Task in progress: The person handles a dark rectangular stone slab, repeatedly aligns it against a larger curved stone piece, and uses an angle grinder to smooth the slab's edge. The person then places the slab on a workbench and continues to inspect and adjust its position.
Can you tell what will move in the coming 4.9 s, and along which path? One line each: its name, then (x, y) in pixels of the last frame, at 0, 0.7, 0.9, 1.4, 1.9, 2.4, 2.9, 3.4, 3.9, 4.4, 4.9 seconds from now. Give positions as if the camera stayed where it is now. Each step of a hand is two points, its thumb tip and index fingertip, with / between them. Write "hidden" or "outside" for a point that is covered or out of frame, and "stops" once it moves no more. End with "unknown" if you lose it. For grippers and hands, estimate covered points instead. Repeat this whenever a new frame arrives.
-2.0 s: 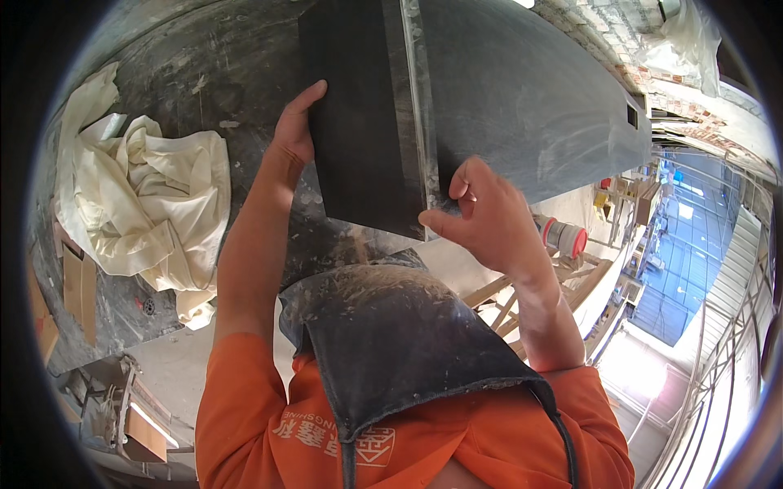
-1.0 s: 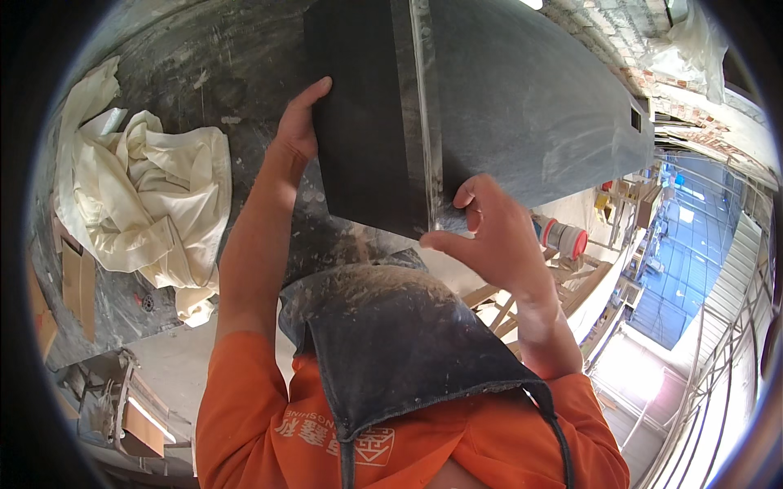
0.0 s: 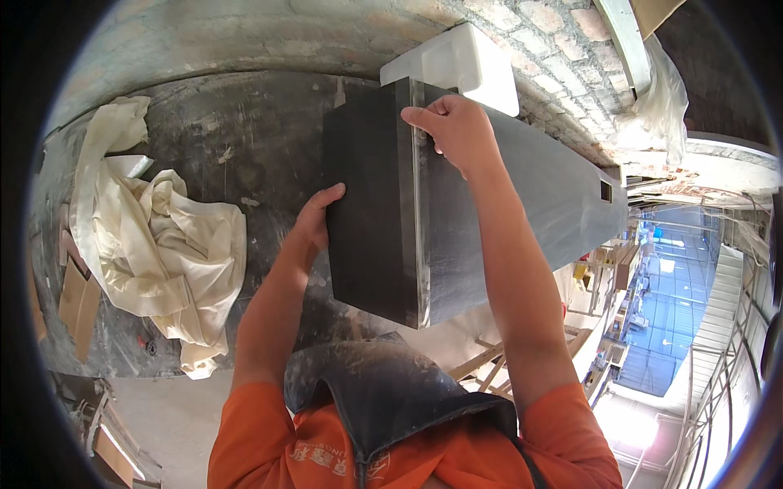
dark rectangular stone slab: (373, 202) (373, 204) (376, 203) (379, 203) (373, 200) (351, 210) (279, 236) (271, 289) (275, 348) (323, 331) (355, 248)
strip of clear tape: (416, 202) (414, 203) (417, 202) (415, 202) (405, 203) (381, 210) (256, 240) (224, 304) (254, 357) (319, 285) (389, 215)
left hand: (341, 184)/(359, 188) (340, 186)/(361, 191) (348, 185)/(367, 191) (359, 181)/(367, 181) (359, 164)/(341, 155) (327, 146)/(330, 166) (261, 183)/(310, 176) (274, 198)/(320, 196) (255, 277)/(279, 269) (267, 242)/(307, 240) (309, 184)/(333, 189)
right hand: (404, 115)/(430, 128) (406, 106)/(422, 116) (409, 107)/(423, 116) (408, 106)/(420, 117) (407, 106)/(420, 114) (393, 107)/(402, 117) (356, 208)/(366, 167) (347, 401)/(344, 364) (340, 436)/(354, 415) (377, 453)/(396, 432) (404, 257)/(421, 244)

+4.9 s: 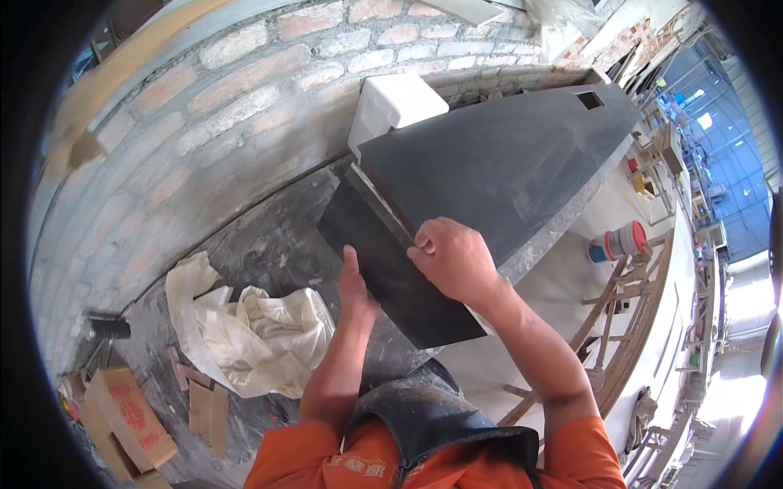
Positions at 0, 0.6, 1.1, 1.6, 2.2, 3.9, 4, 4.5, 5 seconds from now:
dark rectangular stone slab: (394, 269) (383, 246) (382, 243) (385, 240) (388, 236) (383, 226) stops
strip of clear tape: (404, 235) (392, 208) (390, 209) (397, 210) (411, 221) (409, 211) stops
left hand: (345, 247)/(366, 242) (343, 228)/(366, 227) (345, 225)/(367, 224) (348, 223)/(368, 223) (352, 224)/(373, 228) stops
right hand: (415, 253)/(423, 239) (399, 212)/(406, 210) (398, 213)/(405, 212) (399, 212)/(411, 211) (369, 163)/(381, 159) stops

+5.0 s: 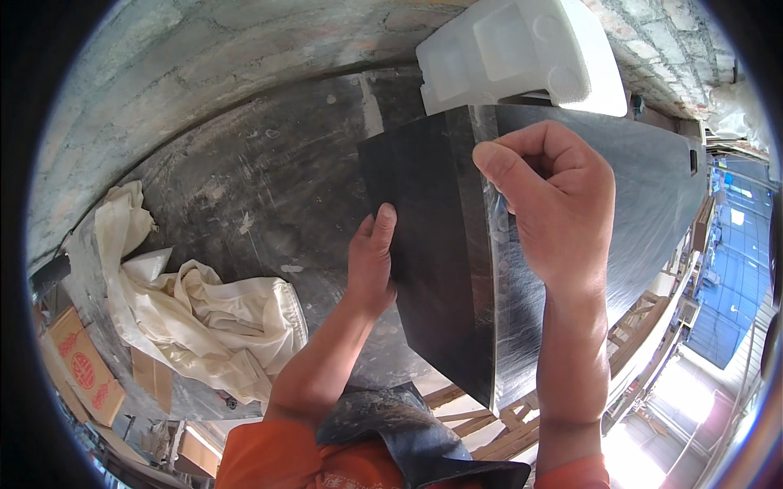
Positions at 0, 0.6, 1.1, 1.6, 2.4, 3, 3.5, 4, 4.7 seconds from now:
dark rectangular stone slab: (438, 254) (440, 251) (441, 251) (441, 250) (443, 252) (442, 249) (426, 259) (437, 279) (440, 286)
strip of clear tape: (492, 251) (492, 251) (493, 251) (490, 251) (492, 251) (491, 249) (456, 262) (463, 278) (471, 290)
left hand: (384, 204)/(409, 205) (389, 203)/(411, 208) (391, 203)/(414, 208) (391, 200)/(416, 207) (392, 199)/(416, 200) (387, 199)/(414, 202) (373, 187)/(407, 186) (379, 187)/(407, 181) (380, 186)/(411, 180)
right hand: (489, 150)/(494, 158) (487, 153)/(496, 161) (491, 151)/(499, 165) (485, 148)/(505, 159) (470, 142)/(534, 145) (482, 91)/(532, 121) (471, 405)/(513, 376) (482, 394)/(496, 394) (488, 387)/(503, 392)

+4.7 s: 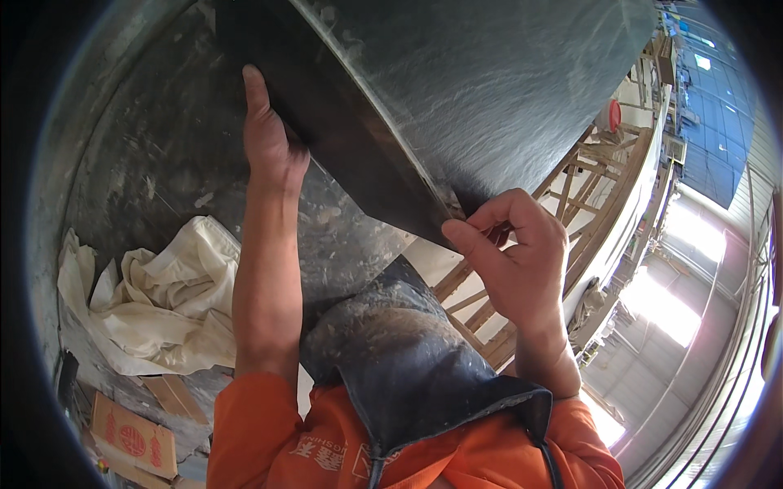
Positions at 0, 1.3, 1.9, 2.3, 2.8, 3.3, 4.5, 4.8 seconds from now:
dark rectangular stone slab: (336, 128) (339, 126) (328, 119) (316, 118) (284, 134) (223, 322) (575, 334) (553, 285)
strip of clear tape: (377, 116) (381, 110) (363, 101) (338, 101) (289, 127) (183, 374) (568, 355) (595, 364)
left hand: (243, 73)/(281, 55) (260, 71)/(298, 55) (255, 75)/(286, 62) (246, 87)/(277, 74) (225, 105)/(253, 103) (197, 188)/(229, 173) (641, 372)/(636, 364) (639, 343)/(635, 340)
right hand: (451, 229)/(476, 229) (456, 222)/(481, 226) (451, 228)/(479, 231) (434, 242)/(457, 250) (405, 275)/(428, 283) (403, 456)/(390, 449) (535, 315)/(520, 301) (545, 306)/(530, 298)

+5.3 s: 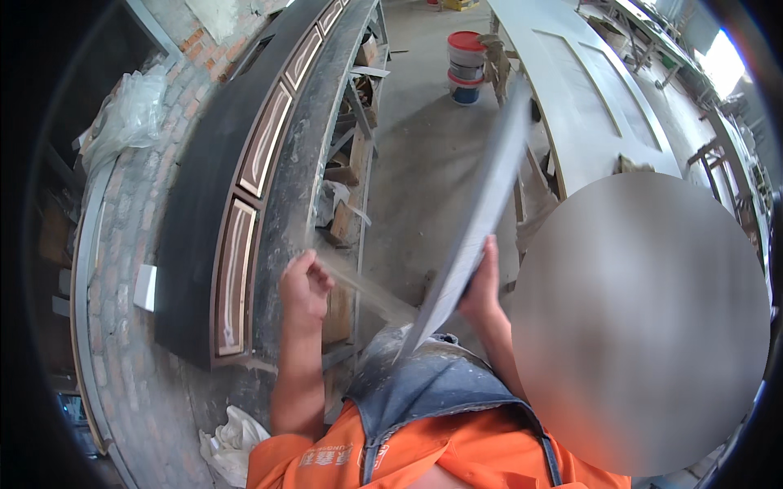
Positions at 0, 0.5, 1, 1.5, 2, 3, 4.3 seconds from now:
dark rectangular stone slab: (477, 220) (545, 85) (461, 39) (392, 84) (305, 146) (173, 298) (241, 417)
strip of clear tape: (361, 287) (335, 206) (360, 286) (390, 369) hidden hidden hidden
left hand: (307, 252)/(309, 255) (337, 213)/(338, 214) (377, 324)/(372, 329) (406, 372)/(400, 370) (405, 388)/(393, 390) (416, 414)/(419, 411) (213, 450)/(215, 428)
right hand: (490, 236)/(457, 236) (526, 107)/(512, 114) (458, 59)/(461, 67) (401, 93)/(409, 114) (332, 174)/(343, 200) (209, 332)/(222, 344) (238, 418)/(265, 432)

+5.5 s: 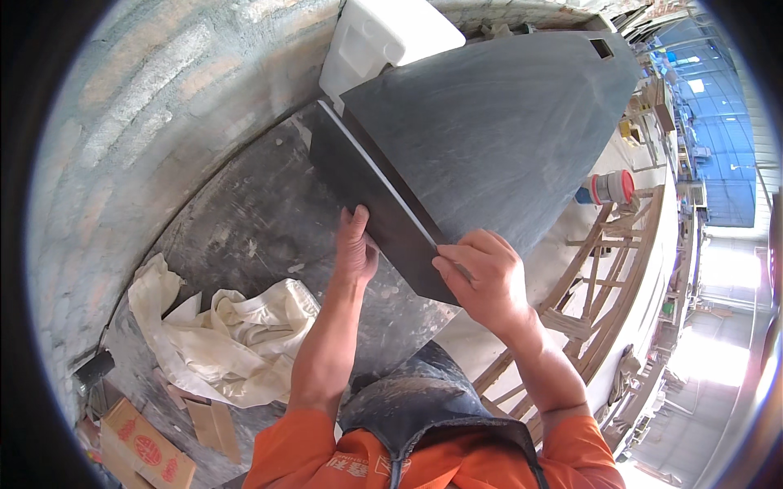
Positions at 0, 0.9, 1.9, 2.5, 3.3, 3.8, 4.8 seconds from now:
dark rectangular stone slab: (382, 205) (398, 208) (407, 199) (394, 194) (393, 190) (400, 196) (398, 209)
left hand: (360, 208)/(370, 191) (374, 200)/(379, 181) (383, 194)/(381, 184) (385, 192)/(384, 185) (386, 188)/(386, 181) (376, 188)/(388, 186) (374, 187)/(388, 186)
right hand: (442, 263)/(445, 250) (443, 235)/(452, 225) (400, 165)/(403, 132) (361, 120)/(347, 95) (354, 118)/(348, 97) (351, 119)/(341, 96) (351, 118)/(338, 105)

